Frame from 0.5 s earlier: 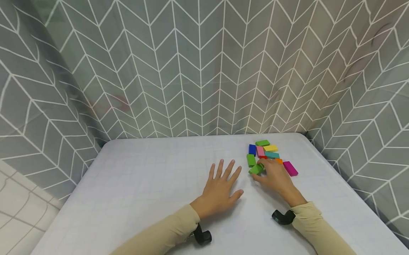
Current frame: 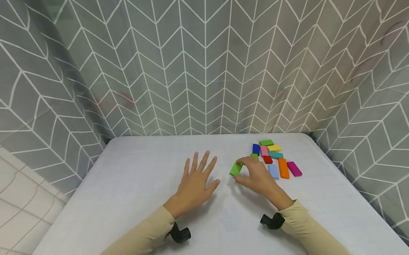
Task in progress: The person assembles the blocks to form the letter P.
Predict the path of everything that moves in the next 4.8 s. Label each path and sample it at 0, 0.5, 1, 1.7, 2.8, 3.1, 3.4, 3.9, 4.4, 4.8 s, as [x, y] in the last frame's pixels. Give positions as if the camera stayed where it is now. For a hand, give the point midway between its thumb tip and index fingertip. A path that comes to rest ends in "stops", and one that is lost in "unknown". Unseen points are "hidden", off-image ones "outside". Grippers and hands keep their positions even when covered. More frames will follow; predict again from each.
green block: [236, 169] [200, 193] [180, 216] [182, 219] stops
orange block: [284, 168] [284, 168] [284, 168] [284, 168] [285, 168] [273, 160] [246, 157] [203, 178] [185, 186] [184, 190]
left hand: [217, 170] [175, 176] [163, 196] [179, 229] stops
right hand: [234, 172] [198, 198] [178, 222] [240, 172] [283, 170] [272, 162] [244, 160] [200, 181] [181, 190] [180, 194]

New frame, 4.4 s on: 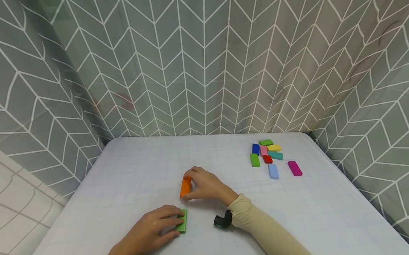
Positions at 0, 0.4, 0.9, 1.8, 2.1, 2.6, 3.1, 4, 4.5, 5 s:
orange block: [185, 187] [184, 192] [183, 194] stops
light pink block: [264, 151] [264, 151] [264, 151] [264, 151] [264, 151] [264, 151] [265, 153] [225, 153] [197, 166] [185, 177]
left hand: [181, 232] [181, 232] [180, 231] [180, 219] [180, 209] stops
right hand: [181, 191] [180, 195] [179, 197] [181, 193] [207, 174] [259, 156] [263, 154] [223, 154] [193, 167] [181, 179]

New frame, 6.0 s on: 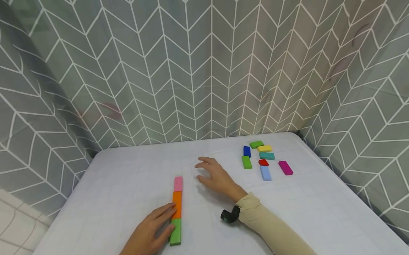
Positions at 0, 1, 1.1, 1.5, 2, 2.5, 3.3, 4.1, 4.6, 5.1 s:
green block: [247, 162] [247, 163] [247, 164] [244, 160] [206, 156] [180, 165] [175, 172] stops
green block: [256, 144] [256, 144] [256, 144] [256, 144] [256, 144] [256, 144] [256, 144] [254, 145] [253, 146] [231, 138]
right hand: [196, 173] [245, 164] [245, 165] [241, 161] [203, 158] [178, 168] [173, 175] [241, 144] [253, 147] [230, 139]

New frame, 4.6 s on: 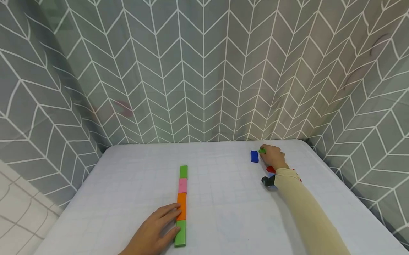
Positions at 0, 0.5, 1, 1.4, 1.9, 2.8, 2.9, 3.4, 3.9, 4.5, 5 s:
green block: [262, 151] [240, 141] [196, 153] [186, 157] [184, 161] stops
dark blue block: [254, 157] [254, 157] [254, 157] [254, 157] [254, 157] [254, 157] [254, 157] [242, 154] [232, 152] [197, 153] [193, 155]
right hand: [261, 152] [238, 142] [194, 154] [182, 159] [181, 161] [188, 160] [194, 159] [246, 153] [233, 154] [199, 153] [195, 155]

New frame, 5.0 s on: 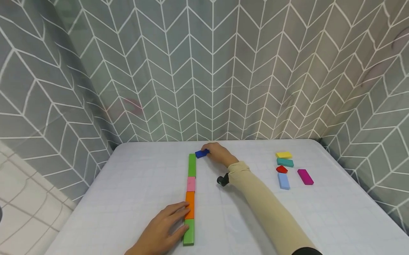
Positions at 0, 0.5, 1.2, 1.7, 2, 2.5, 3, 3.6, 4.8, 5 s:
yellow block: [284, 155] [284, 155] [284, 155] [284, 155] [282, 155] [279, 151] [249, 155] [217, 151] [217, 154] [217, 154]
right hand: [203, 154] [204, 155] [254, 147] [281, 154] [283, 157] [279, 151] [247, 158] [218, 154] [277, 158] [285, 162]

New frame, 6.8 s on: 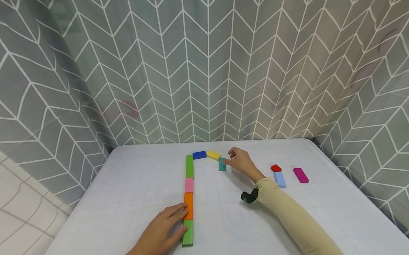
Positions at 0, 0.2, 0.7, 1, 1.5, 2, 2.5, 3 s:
light blue block: [280, 179] [280, 179] [280, 179] [280, 179] [274, 181] [229, 173] [215, 176] [217, 176]
right hand: [226, 159] [233, 159] [268, 161] [275, 175] [271, 184] [226, 177] [213, 179] [215, 179]

